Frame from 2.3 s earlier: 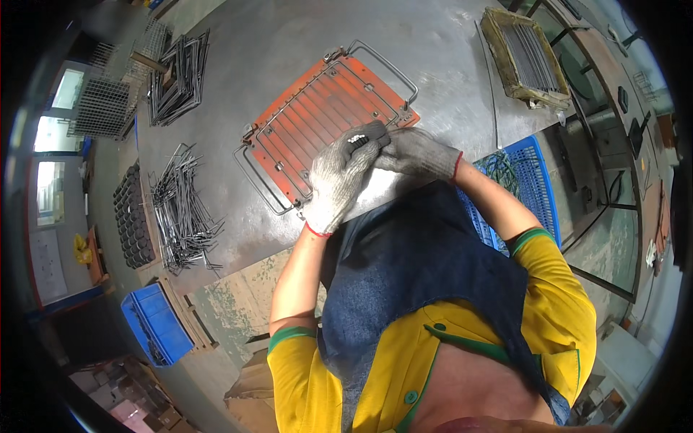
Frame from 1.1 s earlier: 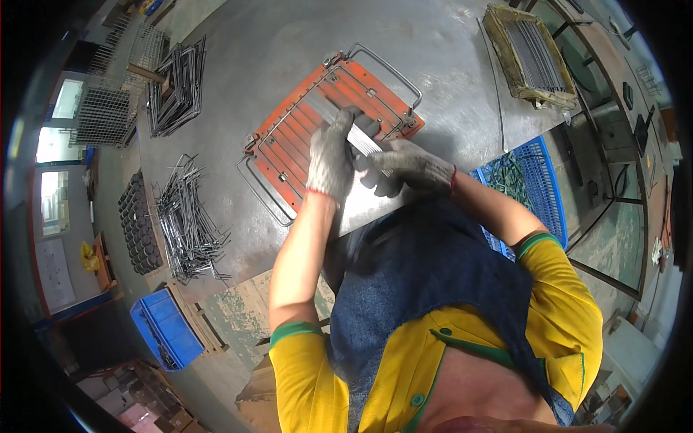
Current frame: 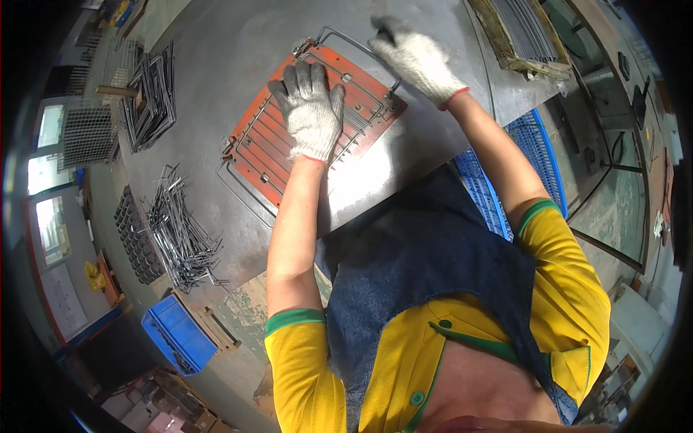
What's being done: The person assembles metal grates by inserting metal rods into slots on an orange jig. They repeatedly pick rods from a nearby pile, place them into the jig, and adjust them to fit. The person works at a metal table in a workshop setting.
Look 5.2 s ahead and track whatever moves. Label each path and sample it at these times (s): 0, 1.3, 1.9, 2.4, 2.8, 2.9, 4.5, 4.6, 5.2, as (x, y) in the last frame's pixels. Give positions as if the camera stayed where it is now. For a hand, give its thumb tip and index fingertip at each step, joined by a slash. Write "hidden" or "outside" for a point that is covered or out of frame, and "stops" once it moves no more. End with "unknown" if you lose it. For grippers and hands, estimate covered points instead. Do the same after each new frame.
bundle of straight metal rods: (322, 121) (315, 126) (310, 137) (305, 141) (311, 137) stops
left hand: (343, 90)/(326, 71) (356, 99)/(338, 74) (300, 150)/(287, 123) (296, 161)/(279, 133) (284, 168)/(269, 149) (260, 168)/(244, 154) (345, 92)/(354, 98) (352, 86)/(357, 97) (366, 98)/(345, 82)
right hand: (374, 49)/(376, 37) (379, 74)/(370, 55) (375, 62)/(373, 56) (378, 60)/(377, 54) (386, 64)/(386, 55) (396, 70)/(395, 60) (405, 124)/(393, 122) (397, 124)/(392, 121) (396, 130)/(401, 97)

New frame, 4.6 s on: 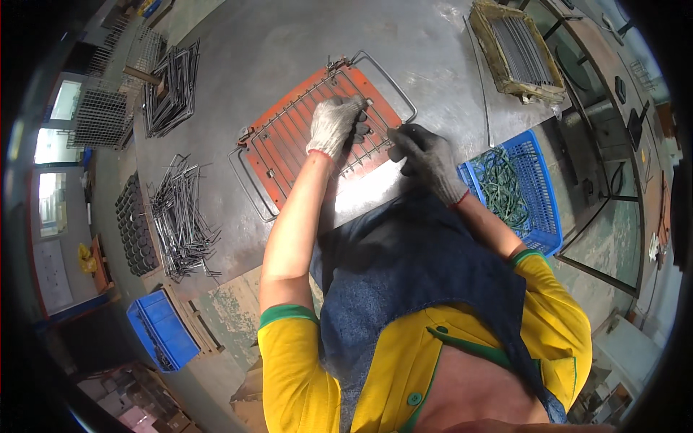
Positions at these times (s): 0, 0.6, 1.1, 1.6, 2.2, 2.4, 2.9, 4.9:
bent metal rod: hidden hidden hidden (188, 200) (274, 165) (277, 164) (279, 170) hidden
left hand: (361, 97)/(365, 107) (372, 110)/(355, 94) (342, 107)/(323, 90) (196, 202)/(196, 204) (283, 156)/(295, 162) (279, 161)/(264, 162) (287, 170)/(279, 160) (344, 93)/(331, 83)
right hand: (398, 134)/(394, 133) (396, 140)/(404, 110) (417, 113)/(411, 100) (414, 114)/(407, 103) (313, 202)/(306, 188) (319, 204)/(303, 192) (311, 218)/(313, 206) (414, 130)/(416, 127)

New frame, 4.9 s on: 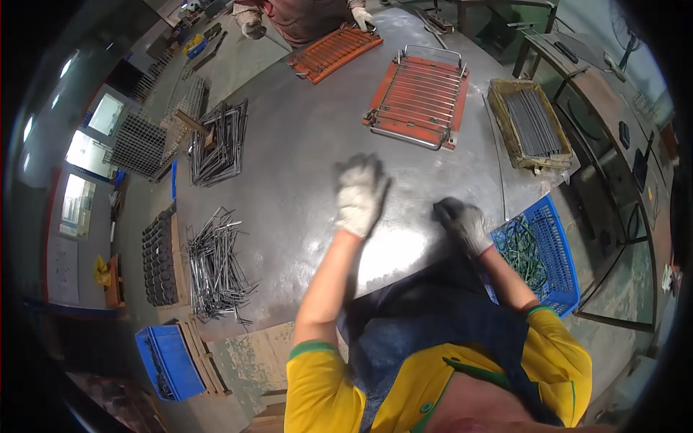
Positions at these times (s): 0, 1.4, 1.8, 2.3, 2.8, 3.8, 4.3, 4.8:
orange jig with corner blocks: (336, 52) (336, 52) (303, 120) (310, 152) (345, 208) (355, 207) stops
bundle of straight metal rods: hidden hidden hidden hidden (527, 125) (537, 88) (371, 226) (370, 233)
left hand: (379, 176)/(368, 166) (294, 193)/(288, 191) (299, 148)/(283, 165) (288, 210)/(277, 207) (312, 269)/(281, 254) (301, 255)/(279, 244) (360, 239)/(341, 216) (383, 240)/(381, 219)
right hand: (438, 209)/(440, 206) (429, 189)/(428, 186) (433, 190)/(430, 183) (457, 154)/(455, 144) (511, 123)/(510, 123) (529, 95)/(529, 103) (392, 241)/(391, 242) (387, 244)/(381, 240)

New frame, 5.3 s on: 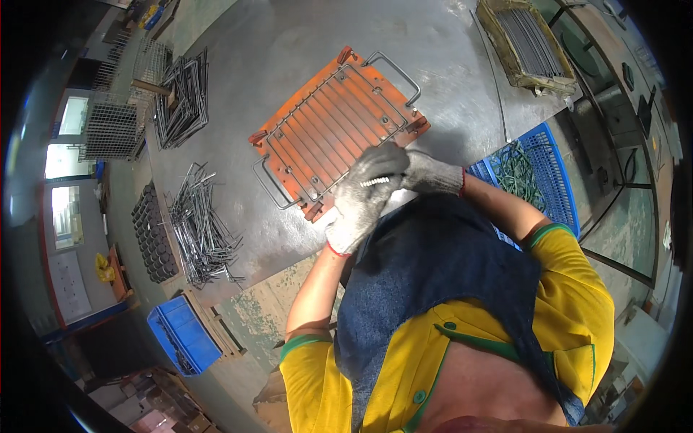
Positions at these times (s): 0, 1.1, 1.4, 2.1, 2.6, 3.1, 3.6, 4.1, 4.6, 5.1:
orange jig with corner blocks: (337, 131) (337, 131) (337, 131) (337, 131) (337, 131) (337, 131) (337, 131) (337, 127) (340, 126) (358, 149)
bundle of straight metal rods: (376, 180) (360, 99) (358, 115) (363, 115) (350, 127) (332, 141) (332, 128) stops
thin straight metal rod: hidden hidden hidden hidden hidden hidden (335, 117) (328, 88) (280, 90) (290, 111)
left hand: (398, 180)/(399, 162) (361, 99)/(353, 87) (371, 101)/(358, 84) (348, 117)/(339, 94) (326, 152)/(317, 125) (312, 174)/(300, 146) (331, 114)/(312, 96) (321, 90)/(309, 81) (291, 89)/(287, 90) (290, 115)/(276, 105)
right hand: (385, 185)/(368, 169) (378, 117)/(363, 126) (407, 101)/(403, 92) (402, 86)/(401, 80) (407, 84)/(407, 76) (409, 83)/(408, 76) (412, 89)/(410, 82) (412, 93)/(409, 87) (413, 92)/(411, 85) (440, 112)/(441, 111)

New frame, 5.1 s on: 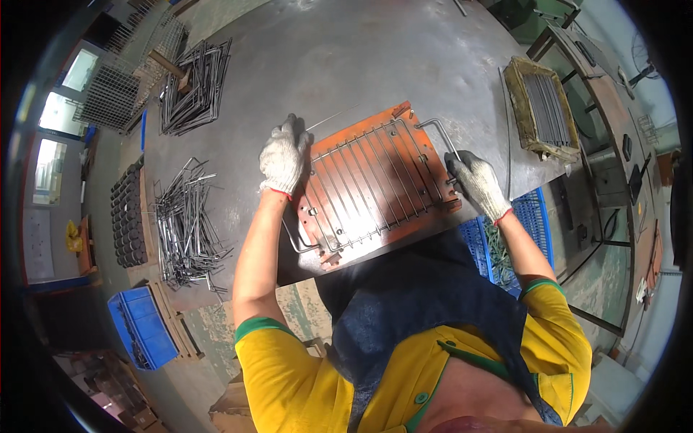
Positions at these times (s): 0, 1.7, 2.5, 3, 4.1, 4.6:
orange jig with corner blocks: (374, 184) (345, 176) stops
bent metal rod: hidden hidden (192, 210) (188, 206) (185, 179) (393, 159)
left hand: (309, 134)/(296, 120) (274, 191)/(263, 180) (201, 207)/(200, 211) (203, 204)/(196, 209) (187, 173)/(194, 168) (389, 150)/(395, 153)
right hand: (455, 162)/(454, 161) (509, 119)/(510, 110) (434, 135)/(432, 133) (430, 138)/(427, 136) (451, 137)/(452, 119) (427, 181)/(419, 183)

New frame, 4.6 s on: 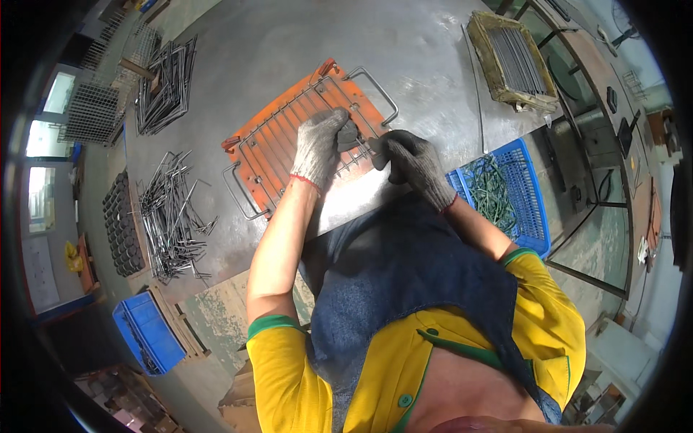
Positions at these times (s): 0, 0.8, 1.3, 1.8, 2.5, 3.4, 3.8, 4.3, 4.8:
bent metal rod: hidden hidden hidden hidden (177, 179) (262, 168) (261, 172) (262, 177) (262, 177)
left hand: (344, 114)/(352, 116) (356, 113)/(343, 100) (356, 111)/(344, 107) (195, 158)/(191, 160) (184, 172)/(191, 167) (273, 168)/(264, 155) (271, 174)/(261, 160) stops
right hand: (387, 139)/(380, 142) (375, 149)/(384, 120) (392, 128)/(395, 108) (396, 132)/(392, 115) (368, 153)/(362, 136) (290, 215)/(290, 209) (288, 223)/(287, 214) (292, 231)/(281, 220) (291, 218)/(289, 210)

